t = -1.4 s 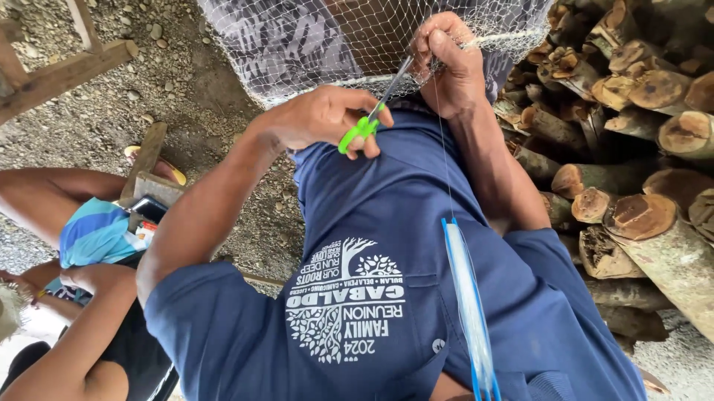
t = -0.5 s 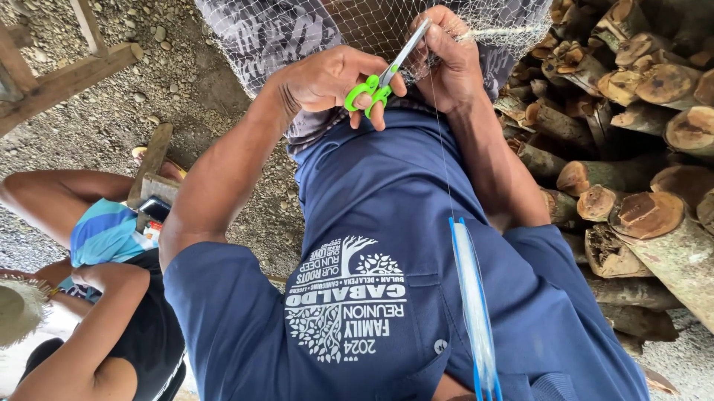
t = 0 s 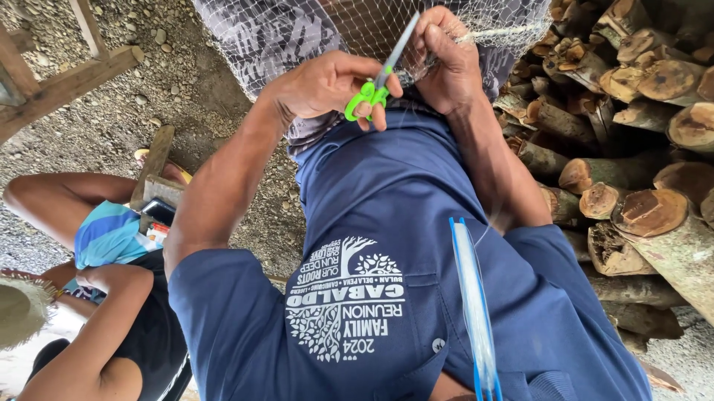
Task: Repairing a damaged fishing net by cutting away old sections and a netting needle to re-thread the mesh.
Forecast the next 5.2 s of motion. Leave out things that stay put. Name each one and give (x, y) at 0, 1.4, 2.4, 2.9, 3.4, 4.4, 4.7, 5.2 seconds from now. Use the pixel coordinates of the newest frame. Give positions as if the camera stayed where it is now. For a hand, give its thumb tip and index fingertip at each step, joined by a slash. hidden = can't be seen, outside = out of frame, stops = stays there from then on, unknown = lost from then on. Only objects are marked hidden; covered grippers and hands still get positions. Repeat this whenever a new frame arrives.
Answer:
green-handled scissors: (377, 86) (408, 85) (406, 84) (407, 76) (400, 95) (193, 87) (179, 74) (189, 67)
white mesh fishing net: (374, 28) (378, 31) (376, 34) (375, 33) (377, 37) (354, 49) (349, 62) (369, 65)
left hand: (372, 106)/(398, 93) (417, 105)/(425, 98) (417, 101)/(422, 97) (416, 98)/(422, 93) (406, 118)/(413, 102) (214, 86)/(195, 59) (197, 74)/(169, 47) (218, 72)/(188, 42)
right hand: (428, 31)/(421, 32) (439, 24)/(440, 23) (432, 24)/(434, 29) (432, 27)/(433, 31) (439, 27)/(435, 27) (478, 28)/(457, 31) (500, 39)/(478, 52) (491, 53)/(477, 70)

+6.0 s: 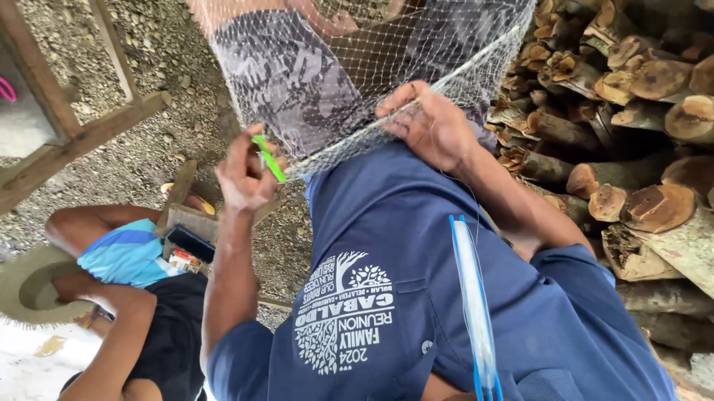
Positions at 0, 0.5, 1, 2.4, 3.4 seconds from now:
green-handled scissors: (263, 150) (194, 131) (303, 118) (189, 94) (254, 116)
white mesh fishing net: (363, 84) (344, 73) (362, 71) (366, 72) (351, 9)
left hand: (285, 157)/(264, 127) (215, 131)/(184, 111) (324, 129)/(309, 94) (227, 88)/(193, 66) (274, 128)/(267, 94)
right hand: (419, 91)/(394, 101) (475, 48)/(451, 66) (445, 79)/(424, 100) (473, 85)/(458, 102) (510, 4)/outside

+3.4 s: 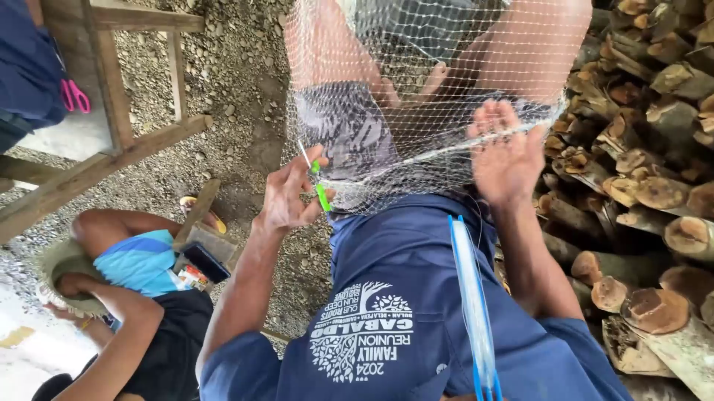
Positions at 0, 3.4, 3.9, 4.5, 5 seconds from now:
green-handled scissors: (317, 178) hidden (123, 184) (225, 141) (247, 137)
white mesh fishing net: (413, 106) (182, 110) (357, 88) (435, 101) (448, 130)
left hand: (330, 190)/(333, 163) outside/(24, 326) (108, 195)/(120, 163) (236, 141)/(222, 123) (259, 137)/(248, 118)

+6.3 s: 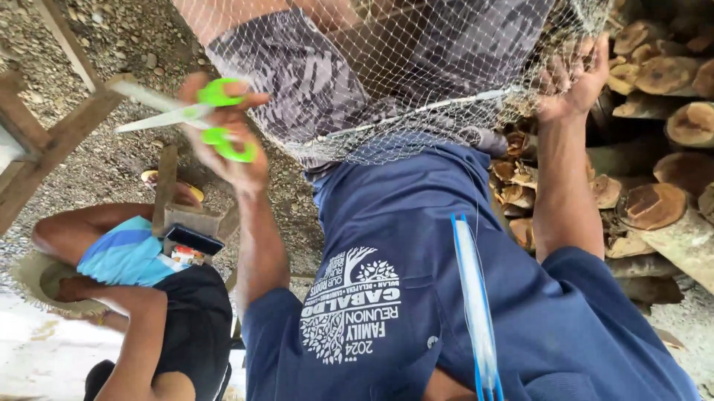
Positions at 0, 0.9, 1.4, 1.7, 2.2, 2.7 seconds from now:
green-handled scissors: (201, 115) (187, 133) (367, 115) (357, 125) (340, 118) (334, 134)
white mesh fishing net: (402, 84) (388, 22) outside outside (377, 1) (375, 16)
blue netting needle with twine: (475, 309) (475, 309) (475, 309) (475, 309) (502, 289) (563, 36)
left hand: (182, 102)/(198, 81) (218, 140)/(186, 106) (384, 134)/(371, 104) (373, 147)/(366, 103) (351, 128)/(341, 83) (346, 143)/(336, 106)
right hand: (608, 35)/(585, 53) (460, 84)/(441, 124) (438, 87)/(409, 89) (460, 93)/(441, 94) (494, 326)/(487, 344) (548, 29)/(527, 9)

